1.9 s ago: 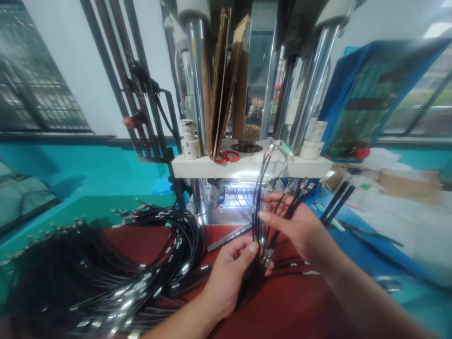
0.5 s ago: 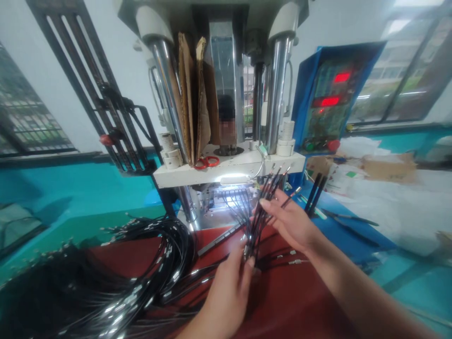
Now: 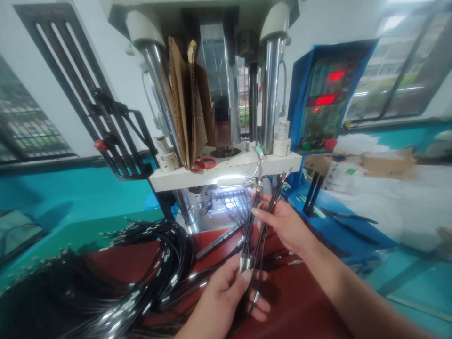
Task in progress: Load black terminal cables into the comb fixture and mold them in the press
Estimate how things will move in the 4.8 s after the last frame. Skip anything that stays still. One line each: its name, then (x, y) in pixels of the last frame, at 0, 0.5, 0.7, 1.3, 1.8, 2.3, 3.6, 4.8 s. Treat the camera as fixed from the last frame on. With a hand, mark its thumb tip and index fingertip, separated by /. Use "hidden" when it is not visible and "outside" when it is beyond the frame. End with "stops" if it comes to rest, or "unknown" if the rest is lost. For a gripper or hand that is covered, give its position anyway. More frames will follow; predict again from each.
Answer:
bunch of black cables with metal terminals: (251, 252) (251, 270) (253, 273) (257, 268) (253, 277) (260, 279) (271, 293) (271, 305)
metal comb fixture bar: (219, 241) (219, 241) (219, 241) (219, 241) (219, 241) (219, 241) (230, 233) hidden
left hand: (254, 269)/(259, 271) (266, 292)/(263, 285) (273, 278)/(264, 266) (265, 267)/(261, 268) (257, 256)/(259, 252) (267, 265)/(271, 270) (281, 264)/(277, 264) (281, 265)/(277, 262)
right hand: (254, 210)/(252, 200) (236, 240)/(236, 243) (241, 234)/(240, 236) (258, 225)/(255, 226) (255, 233)/(255, 238) (251, 245)/(253, 244) (257, 222)/(254, 219) unknown

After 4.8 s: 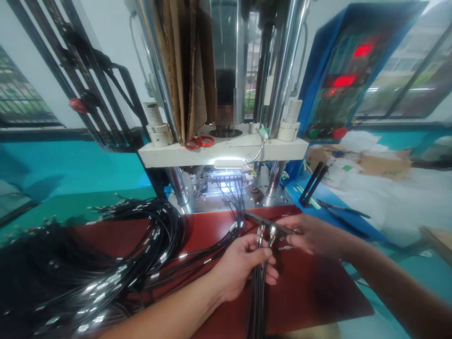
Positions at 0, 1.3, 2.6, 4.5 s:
bunch of black cables with metal terminals: (260, 287) (265, 290) (268, 285) (270, 293)
left hand: (274, 250)/(269, 247) (298, 264)/(289, 264) (295, 240)/(288, 249) (293, 256)/(289, 250)

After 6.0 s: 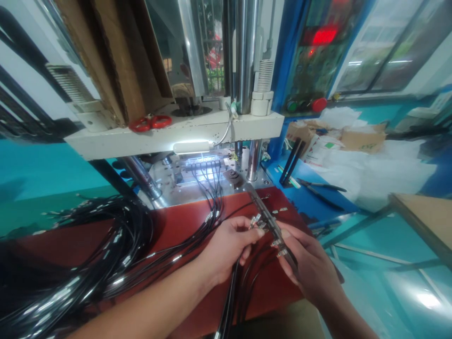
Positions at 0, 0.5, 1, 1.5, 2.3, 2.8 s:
left hand: (264, 231)/(254, 234) (273, 241)/(261, 241) (273, 241)/(262, 242) (274, 238)/(264, 244) (256, 239)/(249, 229) (266, 238)/(257, 230)

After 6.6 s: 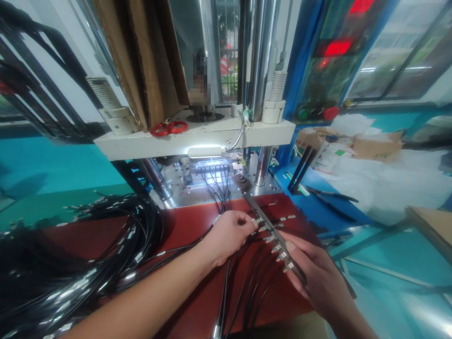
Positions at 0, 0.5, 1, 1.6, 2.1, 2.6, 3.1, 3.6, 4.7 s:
bunch of black cables with metal terminals: (247, 281) (247, 281) (248, 281) (247, 279) (247, 280) (247, 281) (246, 282) (245, 272) (243, 255)
metal comb fixture bar: (275, 235) (275, 236) (276, 235) (276, 237) (276, 237) (274, 237) (272, 238) (264, 231) (266, 236)
bunch of black cables with molded ends: (184, 250) (184, 250) (184, 250) (184, 250) (184, 250) (184, 250) (184, 250) (184, 250) (211, 205)
left hand: (261, 221)/(254, 231) (261, 222)/(256, 231) (259, 219)/(252, 231) (246, 219)/(244, 221) (249, 223)/(252, 229) (250, 221)/(252, 228) (251, 222)/(250, 231) (217, 180)/(215, 184) (222, 191)/(227, 193)
right hand: (288, 248)/(275, 233) (284, 256)/(272, 233) (284, 252)/(273, 235) (286, 253)/(275, 237) (287, 244)/(272, 231) (283, 249)/(271, 233) (281, 245)/(267, 233) (269, 245)/(262, 242) (224, 163)/(226, 161)

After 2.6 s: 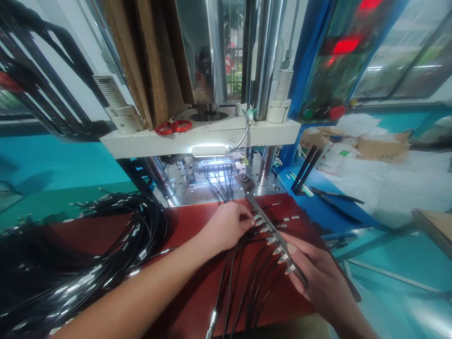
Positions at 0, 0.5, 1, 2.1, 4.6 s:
bunch of black cables with metal terminals: (249, 281) (247, 282) (247, 272) (245, 254) (245, 254)
metal comb fixture bar: (277, 237) (274, 238) (266, 231) (268, 236) (268, 236)
metal comb fixture bar: (215, 167) (215, 167) (215, 167) (215, 165) (204, 209)
bunch of black cables with molded ends: (172, 250) (172, 250) (172, 250) (217, 206) (131, 241)
left hand: (252, 221)/(254, 228) (254, 222)/(253, 230) (219, 179)/(218, 183) (225, 190)/(230, 192) (126, 194)/(121, 204)
right hand: (286, 249)/(274, 233) (284, 246)/(269, 233) (272, 245)/(265, 242) (226, 162)/(229, 160) (222, 201)/(231, 202)

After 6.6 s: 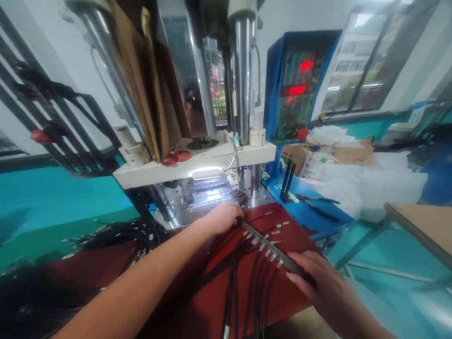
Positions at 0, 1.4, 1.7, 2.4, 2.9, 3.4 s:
bunch of black cables with metal terminals: (249, 282) (217, 228) (218, 223) (217, 226) (226, 224) (222, 224)
metal comb fixture bar: (270, 247) (214, 187) stops
right hand: (297, 276)/(291, 260) (227, 177)/(229, 176) (227, 178)/(230, 177) (223, 189)/(225, 185) (227, 190)/(224, 185) (221, 187)/(221, 186)

